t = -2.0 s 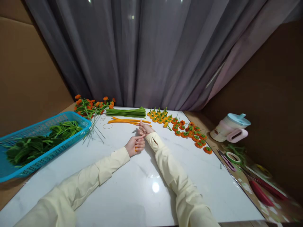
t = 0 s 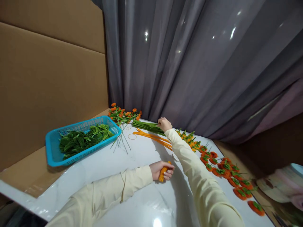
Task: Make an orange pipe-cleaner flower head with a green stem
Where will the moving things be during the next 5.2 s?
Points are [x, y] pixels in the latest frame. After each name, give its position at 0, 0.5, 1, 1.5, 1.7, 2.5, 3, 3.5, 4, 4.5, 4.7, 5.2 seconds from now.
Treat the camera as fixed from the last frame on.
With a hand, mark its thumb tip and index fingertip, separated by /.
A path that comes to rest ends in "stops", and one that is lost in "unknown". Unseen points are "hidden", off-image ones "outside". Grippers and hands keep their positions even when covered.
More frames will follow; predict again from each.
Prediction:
green pipe cleaner: hidden [155, 121] [170, 103] [158, 123] [155, 124] [150, 123] [218, 154] outside outside stops
left hand: [174, 168]/[171, 168] [174, 168]/[172, 169] [174, 168]/[171, 169] [176, 167]/[171, 168] [176, 167]/[172, 169] [174, 162]/[174, 168] [173, 161]/[172, 168] [167, 156]/[169, 162] [165, 154]/[166, 161] stops
right hand: [157, 124]/[158, 122] [159, 120]/[159, 120] [180, 107]/[177, 108] [159, 123]/[159, 121] [156, 126]/[156, 123] [155, 126]/[154, 125] [219, 161]/[214, 151] outside outside outside stops

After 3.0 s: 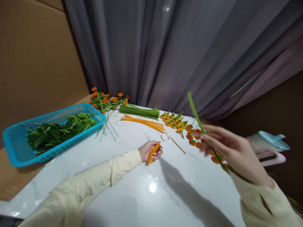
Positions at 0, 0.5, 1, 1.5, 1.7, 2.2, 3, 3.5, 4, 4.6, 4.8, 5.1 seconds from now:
green pipe cleaner: [204, 131] [183, 199] [159, 199] [158, 200] [158, 201] [158, 200] [158, 200] [156, 196] [163, 192] [157, 195] [156, 195] [155, 192]
left hand: [161, 142]/[160, 148] [156, 138]/[158, 143] [154, 137]/[155, 143] [154, 136]/[155, 143] [154, 136]/[155, 143] [155, 137]/[155, 143] [155, 137]/[155, 143] [156, 138]/[157, 145] [154, 135]/[156, 144] [154, 137]/[155, 143] [154, 137]/[155, 144] [156, 138]/[156, 146]
right hand: [205, 137]/[200, 128] [185, 207]/[179, 203] [164, 212]/[157, 207] [162, 211]/[155, 208] [162, 212]/[155, 209] [163, 211]/[156, 209] [161, 210]/[154, 209] [158, 205]/[151, 206] [164, 200]/[157, 201] [158, 201]/[152, 208] [157, 201]/[151, 211] [155, 197]/[150, 207]

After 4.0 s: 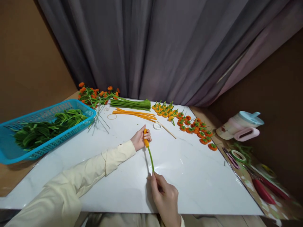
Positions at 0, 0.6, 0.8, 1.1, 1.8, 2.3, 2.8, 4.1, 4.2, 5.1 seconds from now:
orange pipe-cleaner coil: [145, 139] [144, 139] [145, 140] [146, 141] [147, 144] [145, 141] [147, 142] [149, 140] [149, 141] [151, 143]
green pipe cleaner: [153, 171] [148, 173] [147, 173] [147, 172] [147, 169] [145, 173] [145, 172] [150, 168] [148, 168] [149, 179]
left hand: [145, 123]/[147, 131] [145, 125]/[146, 131] [146, 125]/[146, 131] [147, 126]/[147, 133] [150, 128]/[149, 136] [147, 125]/[147, 133] [149, 127]/[148, 135] [150, 129]/[152, 133] stops
right hand: [154, 176]/[149, 179] [149, 178]/[144, 185] [148, 177]/[143, 187] [146, 175]/[142, 184] [147, 172]/[143, 179] [145, 177]/[140, 184] [144, 175]/[140, 183] [149, 170]/[146, 175] [148, 169]/[146, 171] [149, 163]/[145, 168]

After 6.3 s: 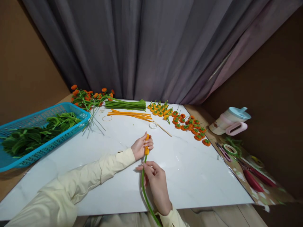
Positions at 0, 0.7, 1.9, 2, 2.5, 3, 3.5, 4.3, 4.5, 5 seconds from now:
green pipe cleaner: [143, 179] [144, 179] [146, 179] [146, 179] [148, 161] [147, 162] [145, 163] [149, 161] [149, 161] [152, 159]
right hand: [143, 161]/[142, 168] [145, 160]/[142, 166] [146, 160]/[144, 171] [147, 159]/[144, 170] [146, 161]/[142, 171] [145, 161]/[142, 173] [143, 162]/[140, 173] [146, 162]/[142, 168] [147, 162]/[143, 170] [150, 161]/[144, 170]

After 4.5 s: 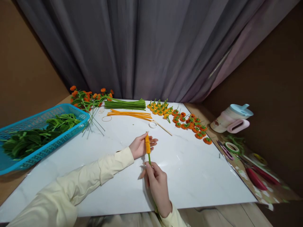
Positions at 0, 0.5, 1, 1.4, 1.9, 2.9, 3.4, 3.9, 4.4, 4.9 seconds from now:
green pipe cleaner: [150, 161] [152, 159] [154, 159] [149, 159] [148, 160] [154, 135] [145, 170] [140, 165] [154, 134] [156, 132]
left hand: [149, 132]/[152, 137] [151, 134]/[154, 137] [152, 136]/[154, 138] [149, 133]/[152, 135] [148, 132]/[150, 135] [153, 138]/[155, 143] [151, 135]/[154, 139] stops
right hand: [147, 162]/[143, 170] [150, 161]/[144, 170] [152, 161]/[146, 171] [148, 162]/[143, 171] [147, 162]/[142, 170] [147, 162]/[145, 175] [155, 128]/[157, 129] [151, 126]/[154, 130] [165, 117]/[167, 121] [172, 128]/[175, 132]

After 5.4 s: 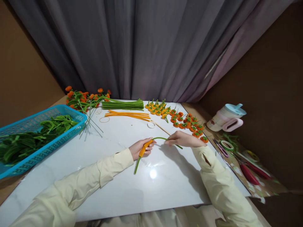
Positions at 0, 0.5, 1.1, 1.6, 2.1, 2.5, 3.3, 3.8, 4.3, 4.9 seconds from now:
orange pipe-cleaner coil: [144, 148] [145, 149] [145, 148] [145, 148] [145, 148] [145, 155] [145, 151] [142, 147] stops
green pipe cleaner: [156, 138] [158, 143] [158, 144] [157, 150] [147, 171] [158, 157] [159, 153] [155, 148] [153, 149] [151, 149]
left hand: [152, 138]/[155, 142] [154, 143]/[156, 147] [154, 142]/[155, 145] [154, 143]/[155, 145] [156, 143]/[152, 146] [158, 153]/[157, 157] [158, 147]/[153, 153] [154, 141]/[148, 146] [152, 141]/[146, 145] [150, 140]/[147, 144]
right hand: [165, 142]/[169, 147] [165, 143]/[169, 147] [167, 145]/[164, 142] [155, 170]/[155, 169] [149, 166]/[152, 168] [154, 181]/[156, 187] [155, 174]/[153, 181] [146, 163]/[146, 170] [145, 166]/[146, 176] [144, 166]/[142, 173]

